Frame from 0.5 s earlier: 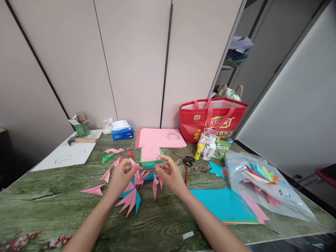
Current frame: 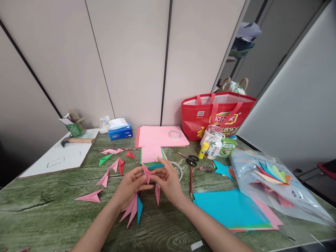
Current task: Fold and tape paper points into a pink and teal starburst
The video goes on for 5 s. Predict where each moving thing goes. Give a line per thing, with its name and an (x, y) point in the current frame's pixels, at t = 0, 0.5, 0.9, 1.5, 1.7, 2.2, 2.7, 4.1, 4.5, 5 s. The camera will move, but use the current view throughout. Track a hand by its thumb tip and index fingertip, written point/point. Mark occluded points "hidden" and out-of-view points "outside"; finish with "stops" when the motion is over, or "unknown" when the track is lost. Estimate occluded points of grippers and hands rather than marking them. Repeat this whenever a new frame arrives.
white tape roll: (176, 171) (176, 171) (176, 171) (176, 171) (176, 171) (176, 171) (176, 171) (176, 171) (169, 163) (153, 179)
black-handled scissors: (190, 159) (190, 159) (190, 159) (190, 159) (190, 159) (190, 159) (190, 159) (190, 159) (187, 157) (183, 156)
pink folded paper point: (147, 174) (146, 173) (151, 175) (154, 177) (154, 177) (155, 177) (154, 177) (157, 188) (150, 186) (150, 186)
small white tape piece: hidden (158, 170) (156, 178) (157, 176) (157, 177) (157, 177) hidden hidden hidden hidden
left hand: (149, 176)/(149, 169) (148, 175)/(148, 172) (151, 178)/(155, 175) (154, 179)/(158, 177) (154, 178)/(158, 176) (155, 183)/(156, 179) (155, 182)/(154, 181) (148, 184)/(156, 184) (145, 177)/(148, 166) (151, 188)/(149, 161)
right hand: (151, 177)/(156, 159) (161, 169)/(159, 171) (158, 176)/(158, 170) (156, 182)/(156, 173) (155, 182)/(156, 173) (155, 183)/(159, 173) (156, 178)/(156, 178) (181, 166)/(181, 164) (178, 160)/(175, 159) (185, 157)/(182, 154)

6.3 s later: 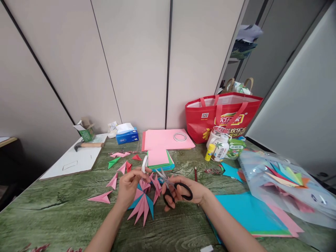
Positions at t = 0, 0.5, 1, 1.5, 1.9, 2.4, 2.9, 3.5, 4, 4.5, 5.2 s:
white tape roll: (145, 167) (160, 175) (158, 174) (157, 174) (154, 172) (156, 174) (156, 171) (154, 170) (160, 172) (157, 172) (164, 171)
black-handled scissors: (172, 188) (172, 193) (173, 193) (176, 173) (175, 173) (176, 171) (177, 167) (168, 196) (169, 195) (176, 174) (184, 166)
left hand: (143, 174)/(146, 178) (153, 183)/(155, 195) (153, 182)/(156, 193) (152, 180)/(146, 158) (153, 178)/(144, 157) (155, 181)/(144, 158) (152, 179)/(139, 155) (152, 178)/(133, 154) (155, 181)/(139, 154) (153, 179)/(134, 154) (153, 178)/(138, 155)
right hand: (179, 189)/(163, 194) (177, 191)/(162, 197) (177, 191)/(166, 199) (175, 171)/(167, 164) (175, 169)/(165, 163) (177, 166)/(167, 162) (182, 159)/(169, 159) (176, 193)/(164, 208) (175, 187)/(163, 202) (173, 173)/(167, 169) (184, 159)/(171, 158)

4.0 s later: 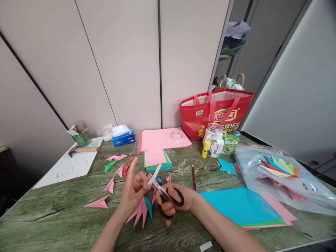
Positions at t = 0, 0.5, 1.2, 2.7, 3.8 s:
white tape roll: (155, 174) (154, 174) (161, 172) (160, 182) (149, 175)
black-handled scissors: (165, 196) (171, 174) (179, 166) (159, 194) (190, 168)
left hand: (151, 183)/(134, 157) (148, 182)/(128, 157) (149, 180)/(133, 157) (144, 180)/(128, 166) (129, 174)/(118, 161)
right hand: (171, 188)/(160, 204) (168, 174)/(163, 170) (180, 159)/(167, 159) (164, 190)/(149, 200) (193, 173)/(193, 165)

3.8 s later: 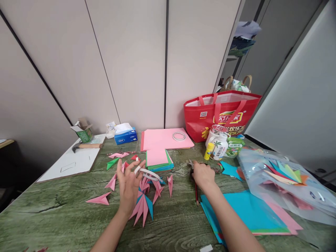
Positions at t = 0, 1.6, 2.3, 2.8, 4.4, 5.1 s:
white tape roll: (150, 174) (185, 163) stops
black-handled scissors: (192, 169) (199, 169) stops
pink folded paper point: (111, 183) (111, 183) (146, 173) (152, 184) (150, 180) (154, 175)
left hand: (132, 172)/(121, 159) (80, 170)/(81, 163) (109, 169)/(106, 160) (137, 165)/(130, 160) (138, 164)/(133, 157) (149, 166)/(144, 160)
right hand: (195, 174)/(195, 166) (125, 188)/(112, 184) (153, 175)/(145, 174) (158, 187)/(155, 189) (156, 186)/(162, 174) (164, 175)/(167, 173)

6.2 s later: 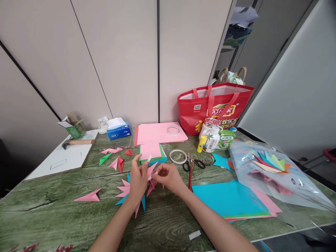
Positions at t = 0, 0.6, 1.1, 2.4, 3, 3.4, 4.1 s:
pink folded paper point: (151, 172) (151, 171) (150, 177) (152, 179) (152, 179) (151, 180) (155, 178)
right hand: (152, 176)/(157, 176) (150, 180)/(155, 170) (154, 176)/(155, 171) (154, 175)/(155, 172) (155, 173)/(153, 166) (154, 173)/(153, 169) (156, 169)/(157, 168)

